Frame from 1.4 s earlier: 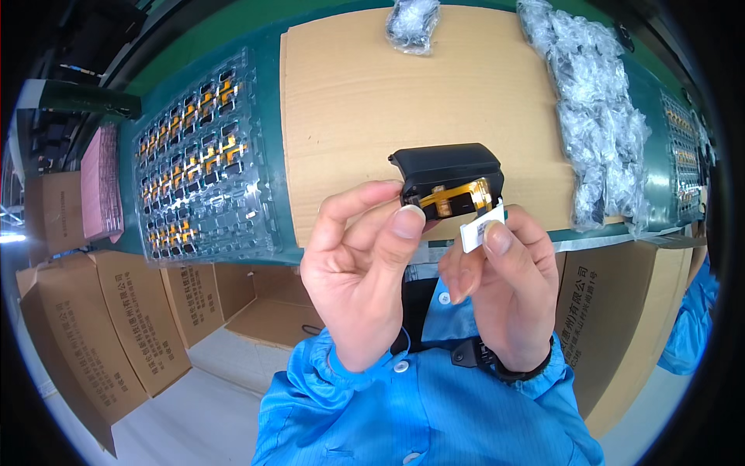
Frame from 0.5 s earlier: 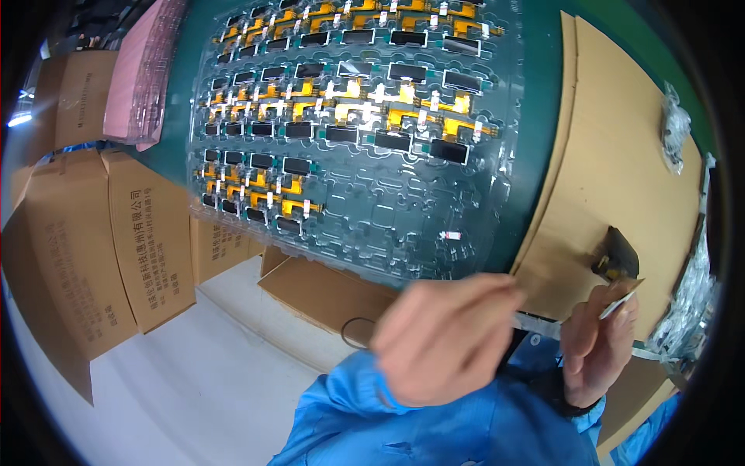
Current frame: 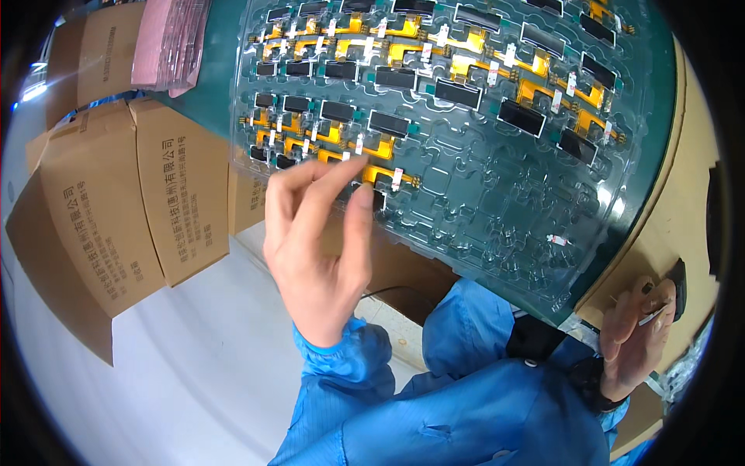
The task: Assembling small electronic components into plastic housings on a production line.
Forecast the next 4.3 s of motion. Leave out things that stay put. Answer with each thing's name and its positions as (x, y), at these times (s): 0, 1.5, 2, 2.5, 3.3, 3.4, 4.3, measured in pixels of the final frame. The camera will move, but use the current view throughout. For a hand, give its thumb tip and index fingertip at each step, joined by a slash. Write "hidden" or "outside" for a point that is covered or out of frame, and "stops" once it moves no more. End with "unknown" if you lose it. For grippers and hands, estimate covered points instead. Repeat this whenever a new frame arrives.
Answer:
small display module with orange flex cable: (652, 312) (592, 437) (595, 445) (617, 416) (629, 440) (629, 440) (612, 451)
small display module with orange flex cable: (375, 190) (547, 454) outside (591, 425) (635, 309) stops
left hand: (353, 191)/(346, 163) (512, 434)/(513, 463) (534, 449)/outside (558, 407)/(566, 439) (595, 326)/(613, 335) (605, 380)/(616, 392) (609, 425)/(623, 424)
right hand: (663, 314)/(649, 311) (597, 440)/(586, 441) (602, 445)/(589, 450) (617, 417)/(614, 416) (622, 453)/(630, 437) (621, 452)/(631, 436) (604, 461)/(612, 450)

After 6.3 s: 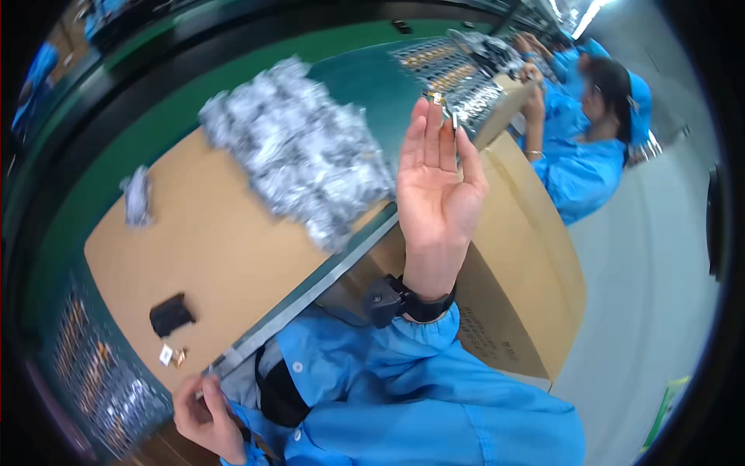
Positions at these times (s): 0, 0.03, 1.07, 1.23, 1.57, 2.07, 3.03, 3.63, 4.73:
small display module with orange flex cable: (446, 111) (468, 115) (511, 139) (492, 136) (477, 146) (468, 149) (306, 4) hidden hidden
left hand: (207, 384)/(193, 376) (209, 385)/(197, 375) (288, 347)/(280, 328) (490, 213)/(520, 168) (481, 213)/(521, 197) (477, 211)/(513, 199) (261, 342)/(262, 328) (175, 404)/(165, 395) unknown
right hand: (463, 131)/(449, 119) (476, 135)/(462, 123) (569, 152)/(558, 114) (566, 101)/(554, 70) (523, 36)/(512, 16) outside (241, 191)/(217, 177) unknown

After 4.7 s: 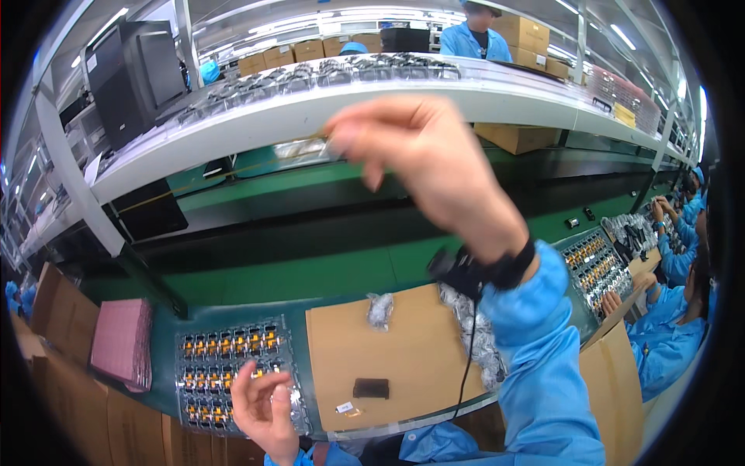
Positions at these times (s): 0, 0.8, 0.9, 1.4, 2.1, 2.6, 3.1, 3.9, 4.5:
small display module with orange flex cable: (329, 143) (511, 87) (513, 87) hidden hidden (502, 89) (245, 26) hidden hidden
left hand: (277, 391)/(247, 367) (260, 415)/(250, 404) (259, 416)/(250, 407) (269, 431)/(262, 425) (270, 426)/(267, 421) (268, 428)/(265, 422) (251, 446)/(246, 441) outside (270, 434)/(263, 427)
right hand: (345, 143)/(333, 136) (520, 87)/(512, 78) (518, 89)/(510, 80) (512, 89)/(510, 79) (514, 103)/(509, 92) (508, 85)/(501, 77) (251, 14)/(247, 3) (131, 134)/(133, 132) (391, 406)/(383, 391)

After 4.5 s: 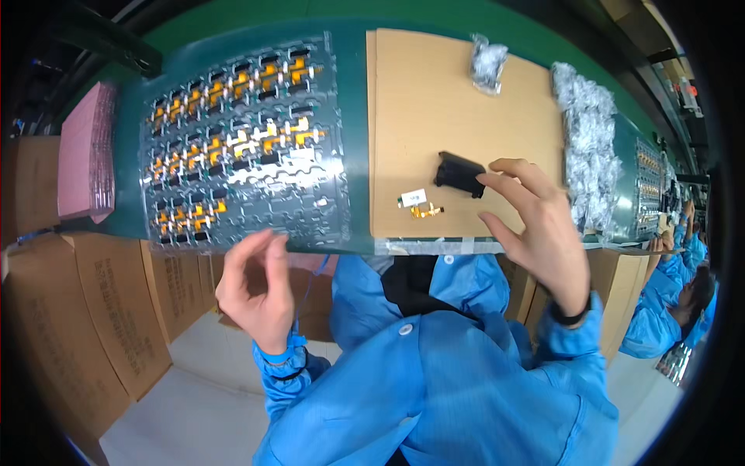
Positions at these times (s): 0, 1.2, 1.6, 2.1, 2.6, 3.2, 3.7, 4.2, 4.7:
black plastic housing: (460, 174) (460, 174) (460, 174) (460, 174) (460, 174) (480, 181) (490, 189) stops
small display module with orange flex cable: (416, 202) (439, 211) (465, 235) (464, 243) (468, 283) (501, 230) (493, 229) (490, 232) (487, 212)
left hand: (284, 242)/(274, 230) (437, 220)/(425, 208) (451, 229)/(451, 209) (447, 236)/(454, 221) (311, 221)/(307, 215) (459, 195)/(450, 180) (466, 212)/(466, 190) (466, 213)/(462, 194) (471, 207)/(460, 192)
right hand: (502, 213)/(502, 185) (460, 215)/(451, 198) (475, 228)/(465, 218) (475, 228)/(462, 227) (466, 273)/(461, 271) (505, 215)/(497, 220) (493, 210)/(481, 216) (487, 213)/(480, 220) (485, 209)/(480, 186)

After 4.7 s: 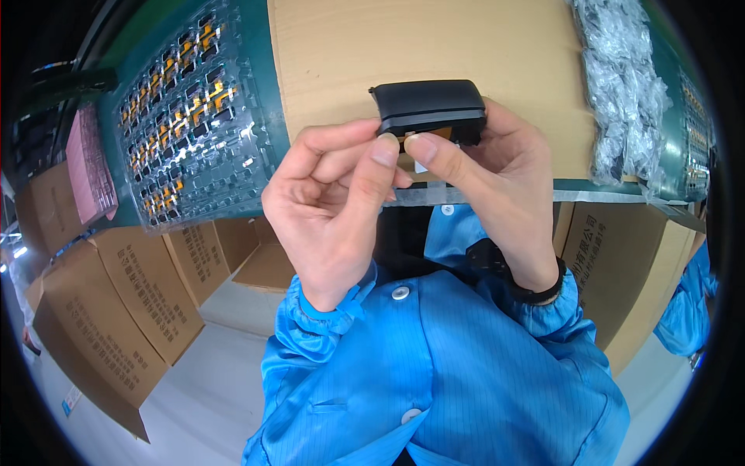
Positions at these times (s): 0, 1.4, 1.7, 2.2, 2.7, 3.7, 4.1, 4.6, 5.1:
black plastic housing: (430, 111) (397, 114) (396, 117) (398, 126) (388, 109) (388, 109) (388, 109) (388, 109) (410, 122)
small display module with orange flex cable: (424, 151) (402, 158) (399, 164) (403, 160) (403, 144) (405, 135) (405, 139) (397, 134) (405, 154)
left hand: (387, 148)/(372, 126) (360, 125)/(337, 124) (355, 131)/(330, 127) (350, 125)/(333, 118) (373, 146)/(361, 137) (373, 143)/(381, 134) (219, 177)/(218, 170) (350, 138)/(329, 120) (363, 128)/(364, 109)
right hand: (417, 147)/(418, 111) (439, 114)/(409, 123) (443, 122)/(412, 132) (434, 126)/(408, 135) (413, 149)/(401, 157) (402, 148)/(401, 156) (413, 145)/(413, 158) (456, 159)/(460, 150) (438, 170)/(424, 152)

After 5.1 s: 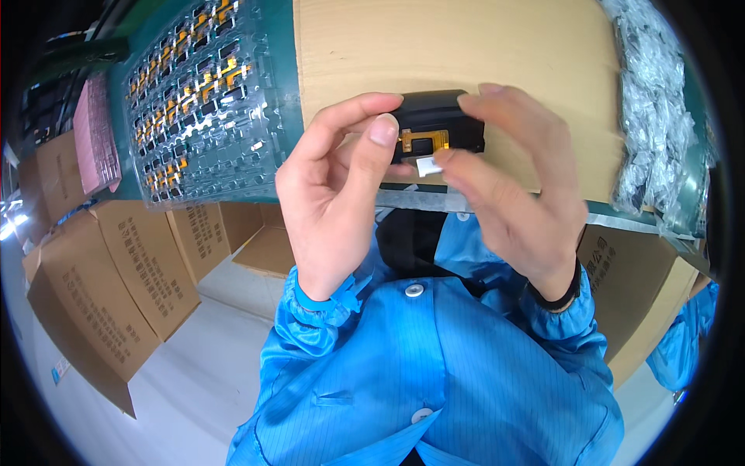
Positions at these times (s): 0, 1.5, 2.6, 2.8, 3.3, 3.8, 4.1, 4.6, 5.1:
black plastic housing: (436, 122) (519, 82) outside stops
small display module with orange flex cable: (428, 157) (511, 101) outside stops
black housing in clear plastic bag: hidden outside outside outside (442, 65) (482, 56) (476, 60) (458, 103) hidden
black housing in clear plastic bag: hidden hidden hidden hidden hidden hidden hidden (651, 169) (602, 74)
left hand: (385, 124)/(387, 101) (372, 117)/(359, 88) (188, 205)/(179, 197) (176, 164)/(166, 154) (170, 159)/(165, 154) (241, 139)/(223, 114) (453, 81)/(452, 11) (432, 107)/(424, 79) (432, 32)/(417, 28)
right hand: (460, 177)/(449, 158) (546, 85)/(526, 82) outside outside (497, 116)/(481, 102) (551, 64)/(534, 30) (508, 83)/(503, 52) (639, 147)/(656, 129) (622, 84)/(624, 84)

